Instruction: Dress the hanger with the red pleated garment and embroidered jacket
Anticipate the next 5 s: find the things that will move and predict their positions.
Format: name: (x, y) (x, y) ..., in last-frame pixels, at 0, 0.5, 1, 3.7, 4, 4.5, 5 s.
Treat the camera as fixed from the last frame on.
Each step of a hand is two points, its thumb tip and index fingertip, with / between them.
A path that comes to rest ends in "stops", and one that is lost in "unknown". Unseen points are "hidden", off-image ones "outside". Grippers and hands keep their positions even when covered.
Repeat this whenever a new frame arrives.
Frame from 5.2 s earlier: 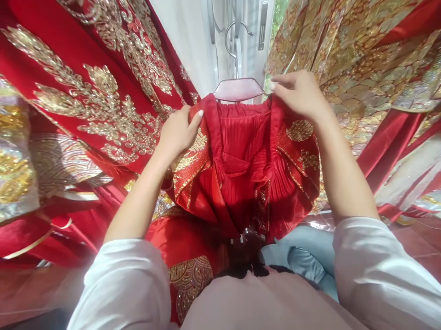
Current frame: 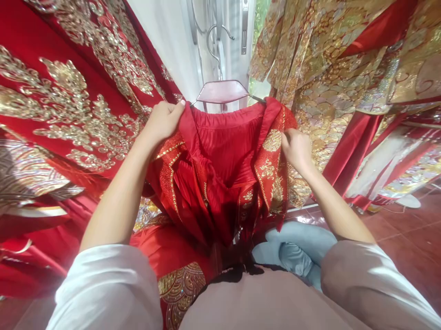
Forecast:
left hand: (184, 106)/(169, 119) (185, 112)/(176, 128) (187, 94)/(172, 116) (179, 107)/(166, 123) (185, 119)/(181, 122) (226, 197)/(226, 199) (232, 209)/(235, 216)
right hand: (279, 136)/(282, 144) (285, 100)/(284, 109) (268, 88)/(274, 105) (272, 99)/(280, 108) (291, 92)/(285, 106) (228, 185)/(227, 192) (232, 203)/(233, 213)

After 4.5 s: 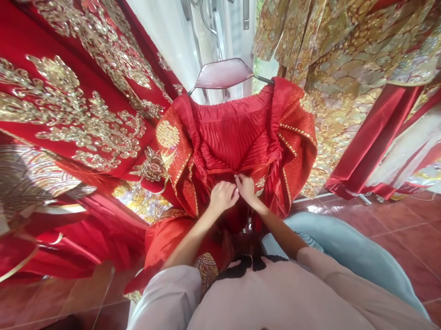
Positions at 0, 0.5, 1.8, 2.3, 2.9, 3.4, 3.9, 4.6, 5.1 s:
left hand: (234, 190)/(234, 191) (241, 200)/(243, 207) (241, 188)/(239, 194) (235, 193)/(238, 196) (241, 193)/(239, 198) (228, 174)/(240, 182) (234, 163)/(258, 166) (237, 170)/(238, 184) (237, 170)/(237, 184)
right hand: (235, 177)/(235, 184) (240, 196)/(242, 205) (238, 162)/(235, 171) (233, 159)/(229, 167) (236, 158)/(233, 159) (240, 189)/(241, 194) (242, 190)/(242, 195) (241, 173)/(248, 164) (248, 167)/(244, 173)

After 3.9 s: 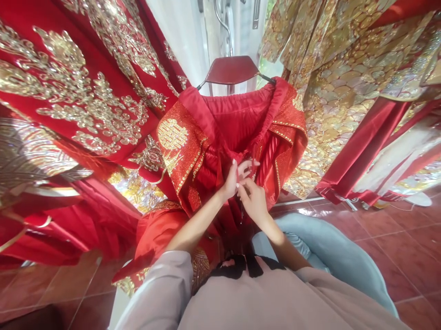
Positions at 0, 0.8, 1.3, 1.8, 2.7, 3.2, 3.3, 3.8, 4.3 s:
left hand: (233, 160)/(255, 165) (235, 166)/(235, 180) (235, 166)/(234, 180) (190, 121)/(189, 145) (168, 92)/(160, 111) (181, 110)/(181, 109) (185, 91)/(184, 94) (241, 113)/(223, 124) (231, 124)/(229, 127)
right hand: (239, 185)/(238, 190) (239, 168)/(246, 161) (246, 164)/(242, 169) unknown

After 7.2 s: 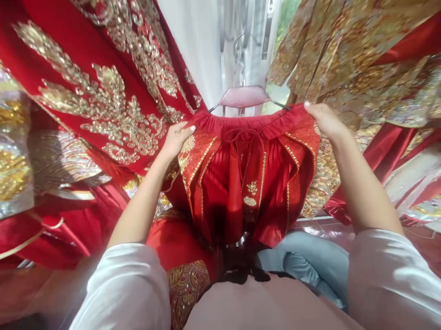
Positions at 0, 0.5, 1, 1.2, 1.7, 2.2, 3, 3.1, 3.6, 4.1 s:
red pleated skirt: (247, 172) (230, 178) stops
red gold-embroidered jacket: (181, 261) (164, 277) (154, 286) (144, 288) (121, 228) (192, 223) (117, 182) (152, 184) (161, 202) (140, 145)
right hand: (300, 106)/(302, 121) (227, 187)/(215, 183) (144, 229)/(142, 232) (146, 234)/(144, 235) (166, 171)/(166, 173) (181, 193)/(185, 197) (178, 114)/(177, 112) (189, 122)/(191, 122) (190, 137)/(192, 143) (202, 75)/(206, 81)

